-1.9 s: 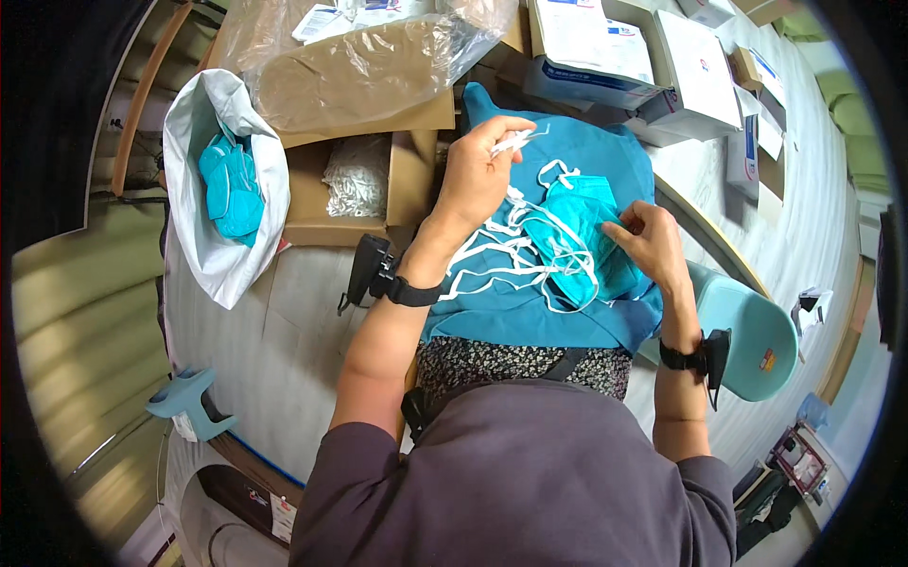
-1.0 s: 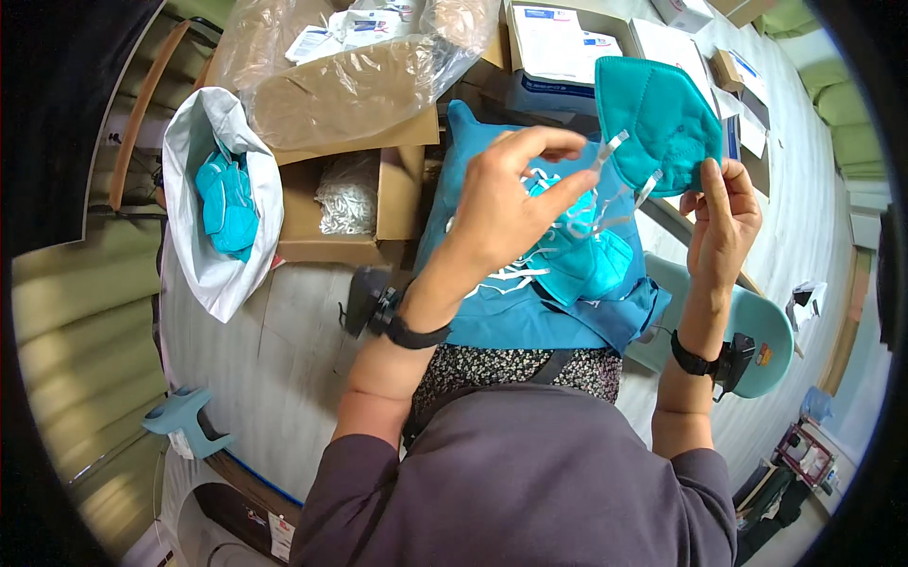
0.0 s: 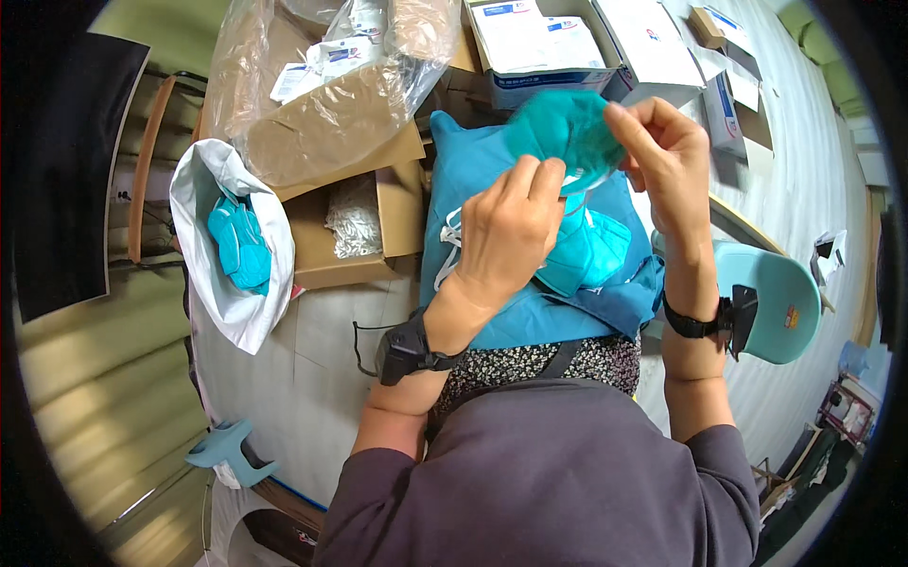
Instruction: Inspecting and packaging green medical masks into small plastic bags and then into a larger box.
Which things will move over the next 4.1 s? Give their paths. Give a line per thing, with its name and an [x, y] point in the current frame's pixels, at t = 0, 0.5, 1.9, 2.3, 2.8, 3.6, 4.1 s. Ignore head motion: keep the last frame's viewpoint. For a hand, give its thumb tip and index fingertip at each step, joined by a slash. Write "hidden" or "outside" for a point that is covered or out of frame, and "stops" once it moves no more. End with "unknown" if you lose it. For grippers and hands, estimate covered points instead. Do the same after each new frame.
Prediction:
teal folded mask: [567, 135] [567, 211] [582, 160] [557, 155] [479, 124] [546, 193] [515, 170]
left hand: [555, 191]/[552, 160] [551, 199]/[530, 211] [520, 195]/[545, 212] [542, 206]/[532, 207] [478, 167]/[466, 167] [535, 217]/[521, 228] [517, 206]/[510, 204]
right hand: [613, 110]/[618, 136] [574, 162]/[578, 167] [595, 165]/[578, 143] [582, 159]/[560, 143] [513, 230]/[494, 243] [579, 146]/[593, 156] [529, 209]/[537, 208]

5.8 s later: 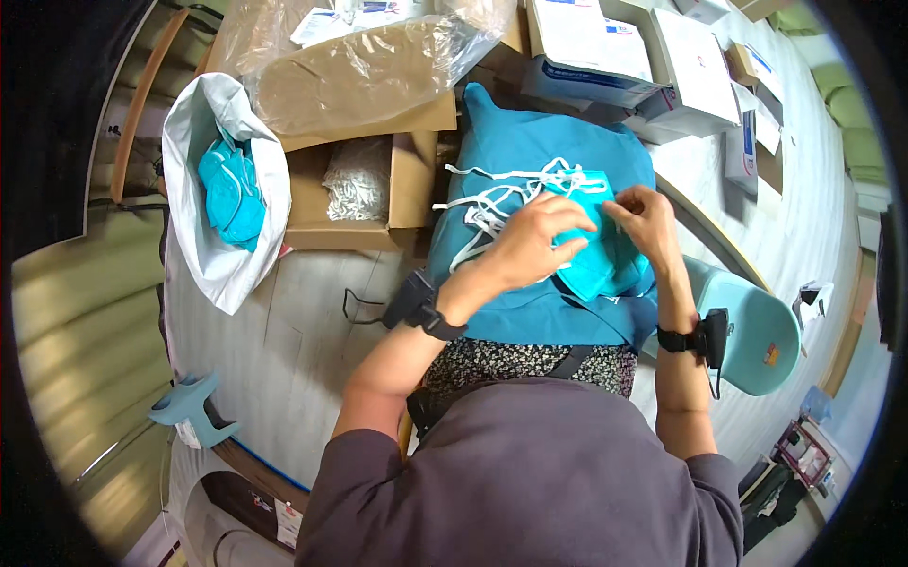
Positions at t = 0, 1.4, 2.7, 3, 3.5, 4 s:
teal folded mask: [585, 213] [656, 228] [696, 167] [612, 165] stops
teal folded mask: [596, 248] [650, 216] [707, 180] [703, 155] [702, 145] [684, 137]
left hand: [578, 242]/[585, 223] [607, 182]/[609, 180] [637, 408]/[626, 390] [603, 224]/[617, 247] [653, 187]/[650, 177] [653, 188]/[648, 210]
right hand: [612, 204]/[619, 204] [687, 238]/[687, 229] [713, 176]/[711, 168] [741, 187]/[737, 167] [748, 189]/[747, 159] [731, 172]/[730, 144]

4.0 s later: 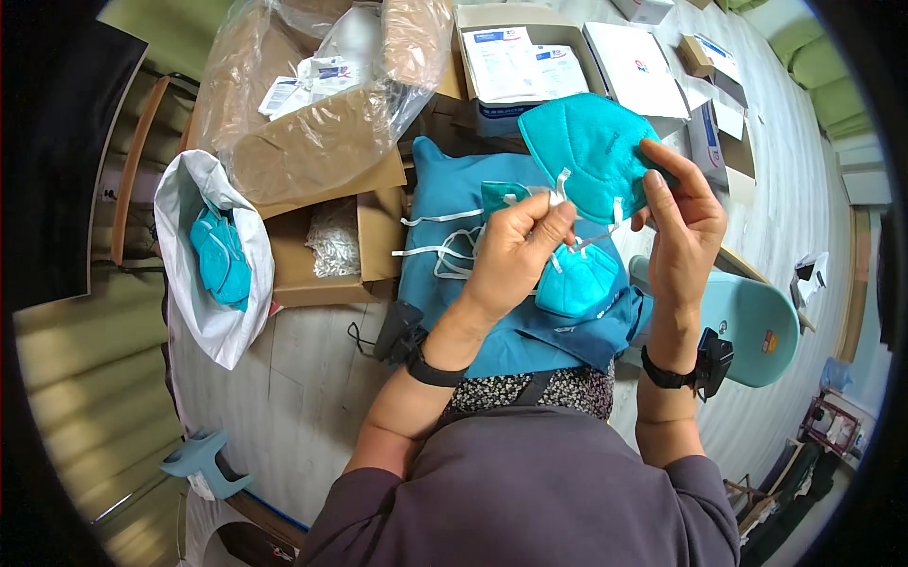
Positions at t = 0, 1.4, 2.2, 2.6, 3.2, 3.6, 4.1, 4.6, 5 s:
teal folded mask: [505, 200] [505, 200] [570, 238] [525, 239] [535, 313] [517, 331] [489, 331] [493, 343] [476, 301]
teal folded mask: [590, 153] [650, 141] [575, 222] [560, 225] [557, 315] [538, 335] [515, 338] [526, 349] [505, 304]
left hand: [570, 211]/[574, 233] [542, 254]/[550, 279] [529, 202]/[560, 235] [570, 288]/[580, 299] [541, 408]/[520, 413] [504, 446]/[482, 445] [441, 451]/[423, 442] [428, 431]/[411, 425] [450, 350]/[439, 374]
right hand: [650, 174]/[648, 145] [699, 157]/[699, 135] [631, 216]/[636, 195] [555, 264]/[544, 259] [567, 396]/[611, 396] [587, 434]/[641, 411] [583, 442]/[644, 418] [621, 424]/[672, 411] [589, 351]/[632, 352]

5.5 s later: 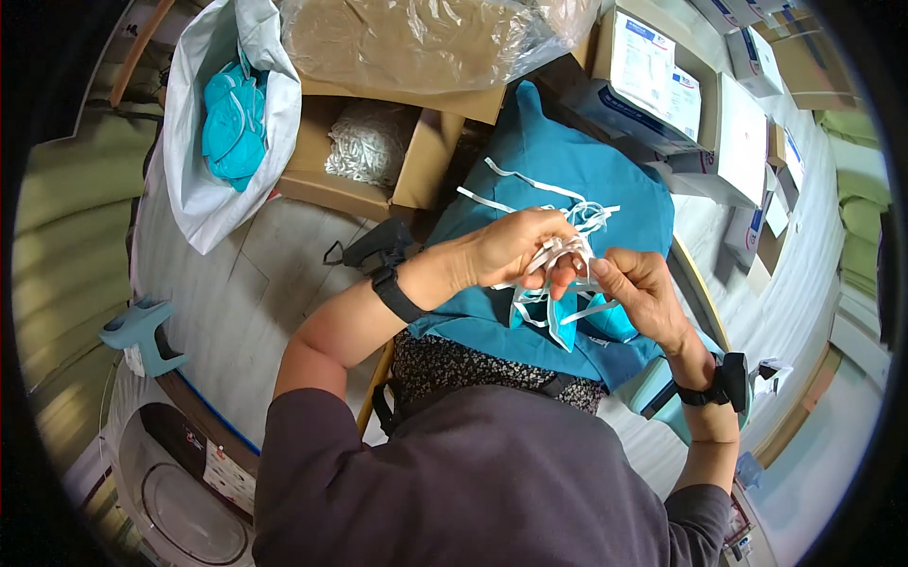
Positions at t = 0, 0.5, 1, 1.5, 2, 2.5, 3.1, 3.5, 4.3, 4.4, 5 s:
teal folded mask: [546, 309] [537, 312] [543, 309] [547, 312] [547, 311] [546, 311] [576, 281] [567, 286] [554, 281] [552, 295] [645, 230]
teal folded mask: [565, 318] [564, 320] [574, 319] [575, 322] [570, 321] [570, 321] [591, 280] [587, 294] [568, 287] [567, 297] [651, 232]
left hand: [572, 227]/[578, 268] [584, 223]/[598, 258] [578, 214]/[601, 237] [582, 249]/[605, 240] [582, 244]/[598, 244] [579, 249]/[587, 245] [502, 198]/[518, 211] [457, 137]/[468, 146] [554, 226]/[533, 212] [566, 259]/[528, 246] [612, 248]/[601, 242]
right hand: [598, 262]/[606, 294] [614, 255]/[618, 292] [633, 257]/[624, 285] [631, 266]/[624, 291] [624, 275]/[618, 299] [625, 281]/[618, 304] [666, 326]/[649, 351] [633, 311]/[622, 338] [550, 358]/[551, 362] [526, 376]/[534, 373] [594, 356]/[623, 343]

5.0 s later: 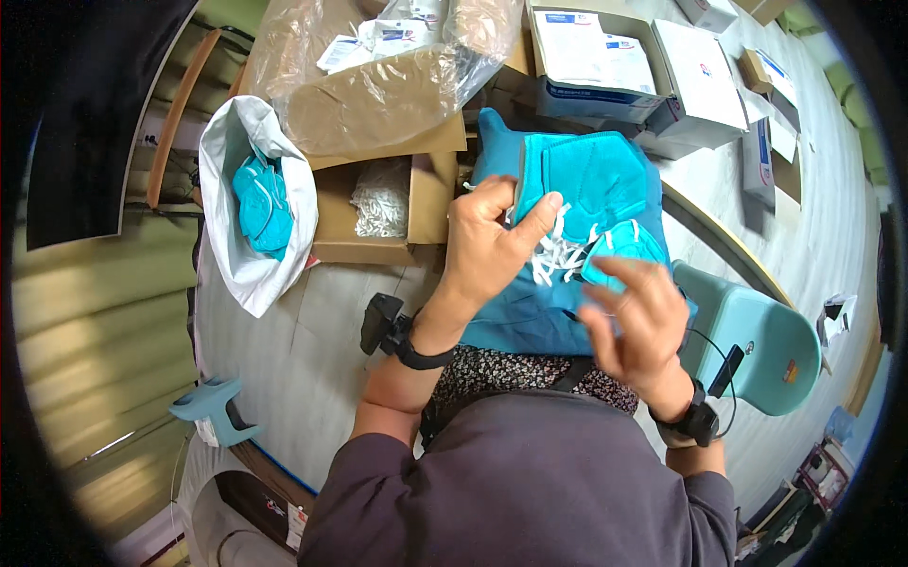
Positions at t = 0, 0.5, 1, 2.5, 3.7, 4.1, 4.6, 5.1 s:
teal folded mask: [582, 177] [627, 198] [593, 193] [557, 183] [542, 187] stops
teal folded mask: [590, 177] [619, 199] [610, 186] [567, 178] [584, 194] [566, 198] [548, 210] [528, 223]
bunch of white elastic straps: hidden hidden hidden hidden hidden hidden [613, 219] [566, 229]
left hand: [555, 204]/[549, 204] [609, 248]/[596, 210] [592, 232]/[584, 212] [567, 221]/[565, 212] [521, 226]/[496, 186] [556, 217]/[552, 204] [529, 206]/[523, 211] [524, 244]/[520, 246]
right hand: [571, 308]/[596, 288] [608, 239]/[618, 235] [613, 222]/[615, 222] [666, 194]/[663, 195] [633, 176]/[628, 197] [585, 198]/[576, 217] [590, 202]/[599, 207] [578, 224]/[586, 218]

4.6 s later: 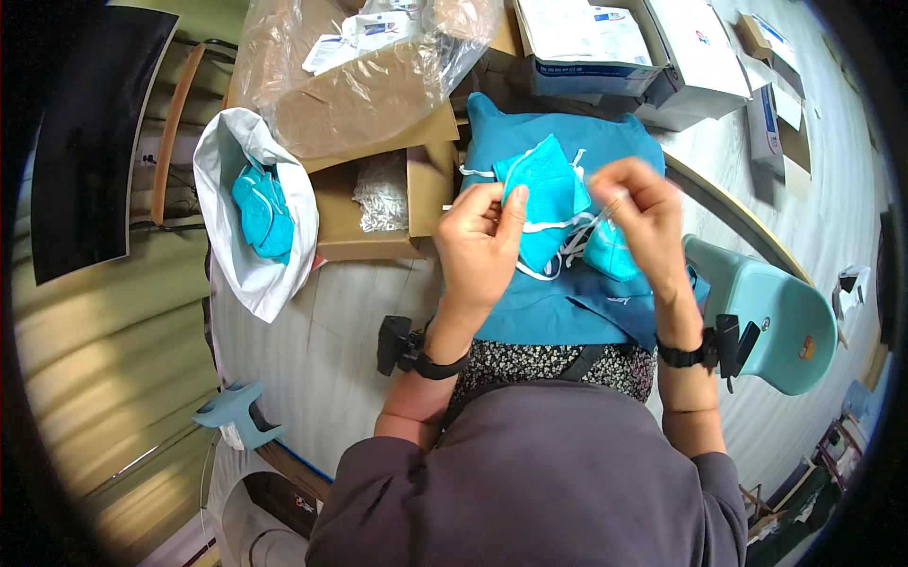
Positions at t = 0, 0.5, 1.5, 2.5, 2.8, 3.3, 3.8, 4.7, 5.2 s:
teal folded mask: [511, 173] [511, 173] [511, 173] [577, 182] [562, 173] [551, 164] [568, 194] [523, 164] [535, 207]
teal folded mask: [546, 196] [527, 211] [263, 196] stops
bunch of white elastic straps: [613, 203] [566, 215] [639, 216] [578, 221] [571, 228] [576, 222] [605, 195] [573, 202] [633, 177]
left hand: [522, 195]/[517, 201] [521, 234]/[518, 237] [481, 185]/[478, 176] [545, 182]/[536, 184] [561, 202]/[558, 193] [560, 195]/[554, 183] [568, 223]/[554, 222] [537, 201]/[523, 181] [538, 242]/[537, 228]
right hand: [587, 187]/[597, 191] [578, 209]/[585, 203] [673, 153]/[660, 161] [563, 220]/[566, 217] [546, 234]/[571, 226] [550, 227]/[564, 225] [590, 195]/[604, 197] [548, 209]/[554, 214] [630, 164]/[628, 171]

